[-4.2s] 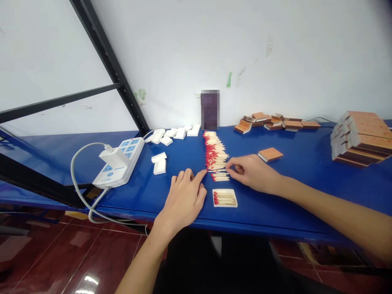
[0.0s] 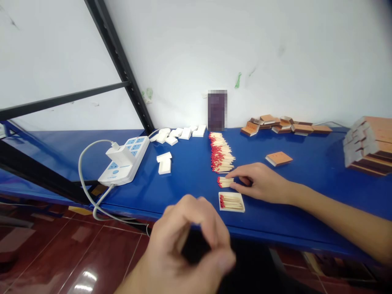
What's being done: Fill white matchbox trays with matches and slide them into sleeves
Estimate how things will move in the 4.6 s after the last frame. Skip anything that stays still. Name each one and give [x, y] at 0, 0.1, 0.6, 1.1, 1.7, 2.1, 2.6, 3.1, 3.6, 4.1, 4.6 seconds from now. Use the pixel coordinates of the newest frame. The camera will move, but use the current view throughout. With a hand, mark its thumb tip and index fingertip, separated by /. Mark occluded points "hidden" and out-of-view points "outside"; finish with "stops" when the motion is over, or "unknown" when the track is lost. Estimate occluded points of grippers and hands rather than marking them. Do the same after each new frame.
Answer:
white matchbox tray with matches: [232, 202] [232, 202] [232, 202] [231, 200] [228, 197] [229, 199] [228, 197] [227, 194] [227, 195] [227, 195] [228, 200]
small bunch of red-tipped matches: [225, 182] [225, 182] [225, 182] [227, 182] [227, 191] hidden hidden hidden hidden hidden hidden
left hand: [218, 224]/[215, 231] [219, 206]/[215, 213] [228, 213]/[224, 188] [228, 212]/[221, 194] [227, 210]/[219, 195] [227, 209]/[220, 197] [225, 207]/[220, 194] [225, 204]/[219, 194] [226, 205]/[219, 192] [223, 207]/[220, 191] [227, 207]/[221, 196]
right hand: [231, 183]/[226, 180] [230, 184]/[224, 179] [229, 183]/[224, 185] [229, 182]/[229, 185] [230, 195]/[230, 196] [232, 187]/[230, 187] [234, 182]/[234, 187] [233, 183]/[234, 187] [235, 178]/[235, 181] [233, 174]/[224, 171] [233, 174]/[226, 173]

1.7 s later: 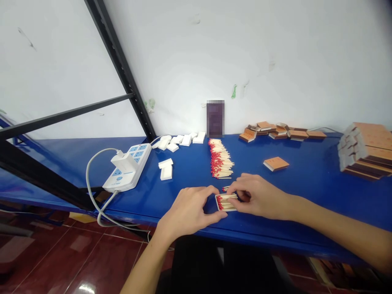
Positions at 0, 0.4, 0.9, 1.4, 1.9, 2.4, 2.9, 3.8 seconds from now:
right hand: [230, 200]/[230, 202] [232, 192]/[231, 192] [234, 188]/[234, 192] [233, 189]/[234, 192] [234, 184]/[234, 187] [233, 180]/[225, 177] [233, 180]/[226, 178] [232, 183]/[225, 179]

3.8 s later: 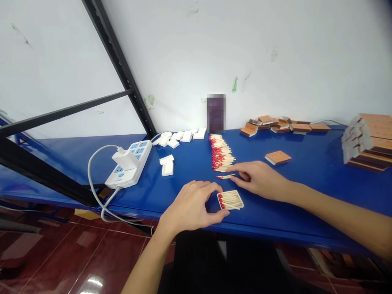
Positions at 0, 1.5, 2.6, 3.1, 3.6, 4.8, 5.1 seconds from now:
right hand: [234, 177]/[226, 174] [233, 178]/[222, 171] [234, 177]/[227, 175] [234, 178]/[224, 174] [236, 172]/[229, 171] [240, 172]/[236, 173] [238, 171]/[236, 172]

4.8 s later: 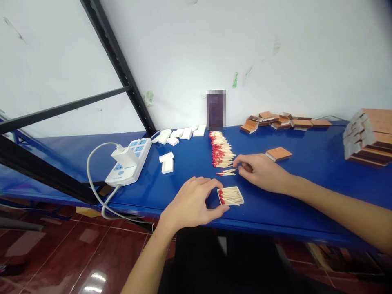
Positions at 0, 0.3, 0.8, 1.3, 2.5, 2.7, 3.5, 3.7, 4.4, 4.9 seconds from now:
small bunch of red-tipped matches: [227, 172] [227, 172] [225, 173] [228, 175] [230, 178] [230, 180] [233, 179] [233, 179] [232, 190] [231, 190]
right hand: [240, 168]/[236, 169] [238, 168]/[236, 169] [233, 171]/[226, 170] [234, 175]/[232, 178] [237, 177]/[239, 181] [236, 180]/[240, 183] [239, 181]/[242, 183] [240, 179]/[242, 182] [238, 194]/[242, 196] [239, 195]/[237, 198]

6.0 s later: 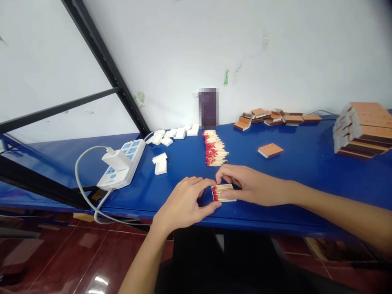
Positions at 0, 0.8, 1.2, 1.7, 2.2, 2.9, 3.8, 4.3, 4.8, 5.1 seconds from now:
orange matchbox sleeve: [270, 150] [266, 150] [238, 188] [221, 203] [227, 200] [357, 156] [358, 159] stops
empty white matchbox tray: [161, 167] [161, 167] [161, 167] [161, 167] [161, 167] [166, 166] [213, 193] [215, 190] stops
orange matchbox sleeve: [243, 124] [243, 124] [243, 124] [243, 124] [243, 124] [243, 124] [244, 131] [263, 150] stops
left hand: [220, 203]/[218, 189] [217, 199]/[222, 190] [217, 198]/[218, 183] [229, 228]/[220, 180] [223, 214]/[218, 184] [176, 178]/[175, 168] [215, 204]/[224, 197] [211, 203]/[219, 188] [197, 188]/[203, 181] [199, 193]/[203, 194]
right hand: [222, 193]/[223, 188] [265, 158]/[256, 149] [239, 198]/[220, 177] [226, 218]/[216, 204] [232, 213]/[220, 200] [362, 164]/[351, 160] [241, 138]/[238, 132] [224, 169]/[226, 168] [225, 169]/[223, 172] [225, 170]/[224, 172]

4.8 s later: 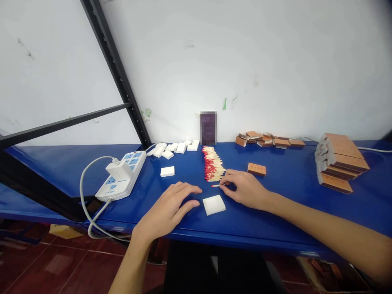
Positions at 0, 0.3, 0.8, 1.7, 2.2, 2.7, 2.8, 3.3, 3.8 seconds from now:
left hand: [198, 201]/[203, 196] [200, 207]/[203, 208] [197, 199]/[200, 200] [196, 196]/[185, 209] [194, 206]/[186, 215] [204, 199]/[204, 196] [205, 201]/[206, 195] [210, 208]/[208, 196] [210, 207]/[208, 197]
right hand: [223, 185]/[221, 188] [223, 186]/[221, 188] [223, 184]/[215, 183] [223, 184]/[217, 185] [223, 187]/[215, 188] [223, 186]/[214, 183] [222, 186]/[214, 184] [222, 184]/[215, 182] [221, 185]/[213, 180]

